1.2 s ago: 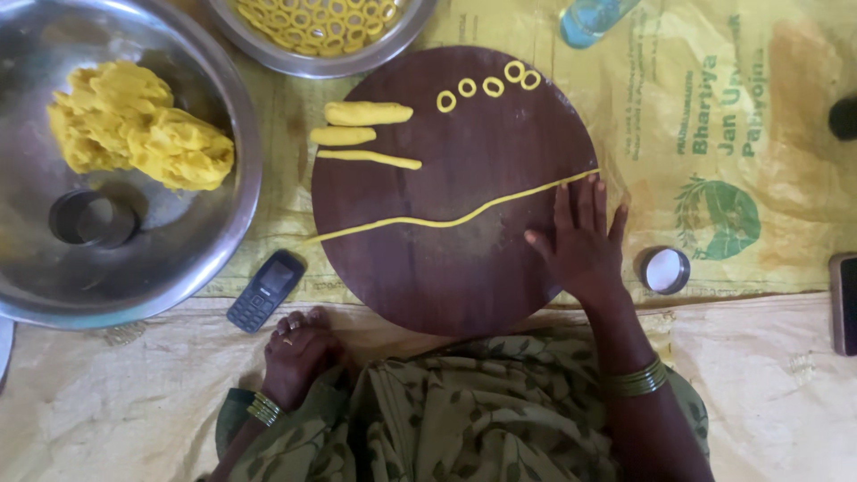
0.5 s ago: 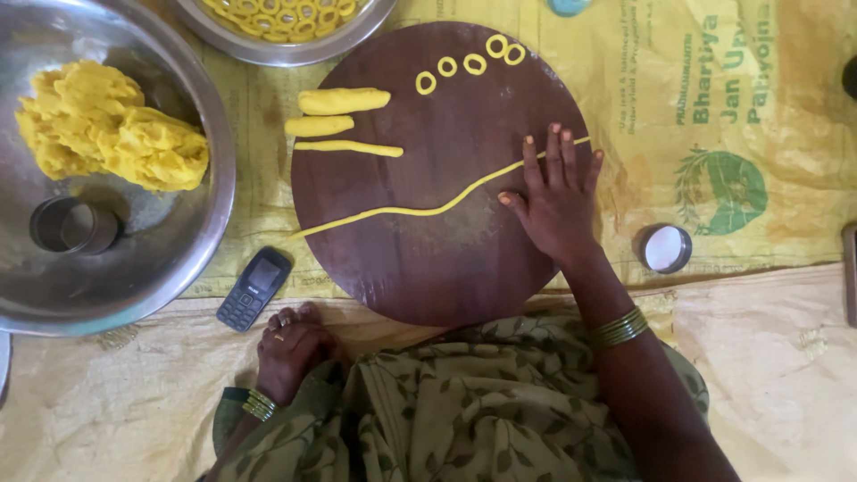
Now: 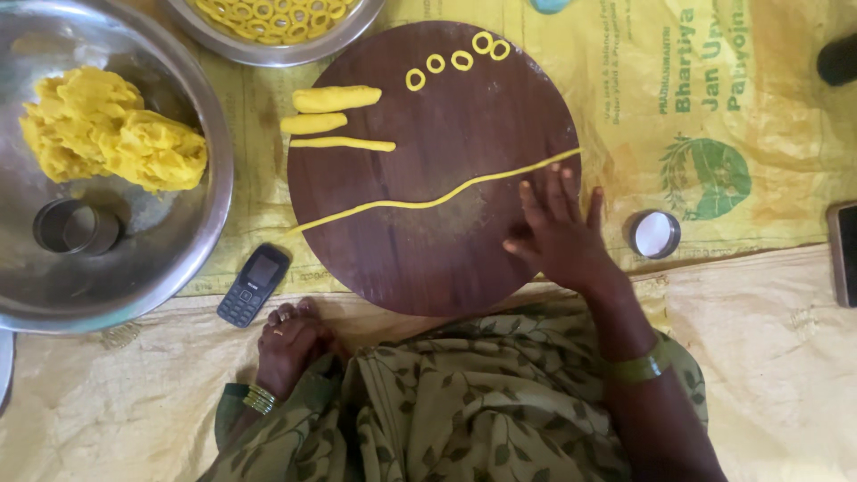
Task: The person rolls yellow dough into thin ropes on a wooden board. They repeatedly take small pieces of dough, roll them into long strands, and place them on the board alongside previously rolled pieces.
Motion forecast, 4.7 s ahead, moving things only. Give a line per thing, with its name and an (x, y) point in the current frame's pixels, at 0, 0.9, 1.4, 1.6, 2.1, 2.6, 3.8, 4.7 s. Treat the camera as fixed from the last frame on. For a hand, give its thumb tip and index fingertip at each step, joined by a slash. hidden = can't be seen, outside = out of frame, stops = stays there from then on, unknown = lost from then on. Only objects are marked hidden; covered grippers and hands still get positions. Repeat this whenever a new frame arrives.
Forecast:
right hand: (507, 247)/(529, 184) (529, 222)/(552, 164) (540, 200)/(569, 147) (531, 170)/(561, 123) (545, 198)/(569, 146) (533, 216)/(557, 156) (409, 232)/(422, 171) (412, 295)/(421, 232)

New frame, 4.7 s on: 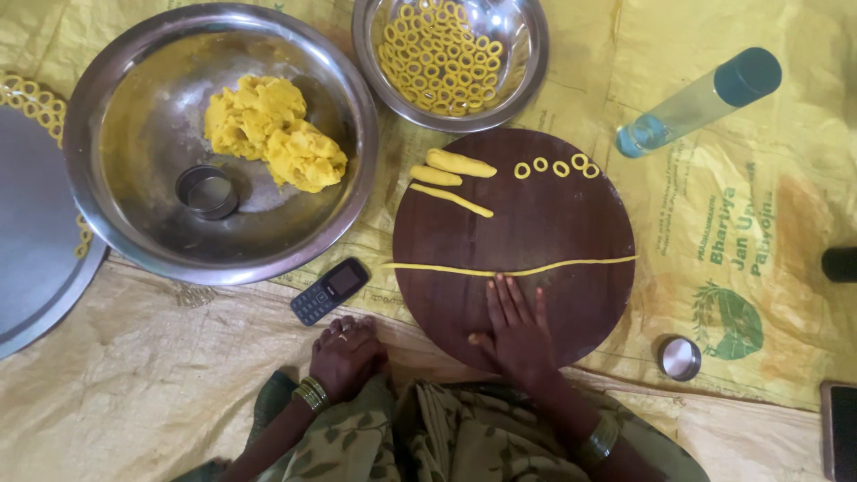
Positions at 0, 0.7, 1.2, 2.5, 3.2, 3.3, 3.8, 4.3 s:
right hand: (470, 335)/(493, 282) (477, 347)/(494, 290) (475, 308)/(498, 256) (493, 331)/(516, 276) (491, 338)/(511, 284) (481, 333)/(499, 280) (477, 326)/(492, 276) (467, 299)/(481, 252)

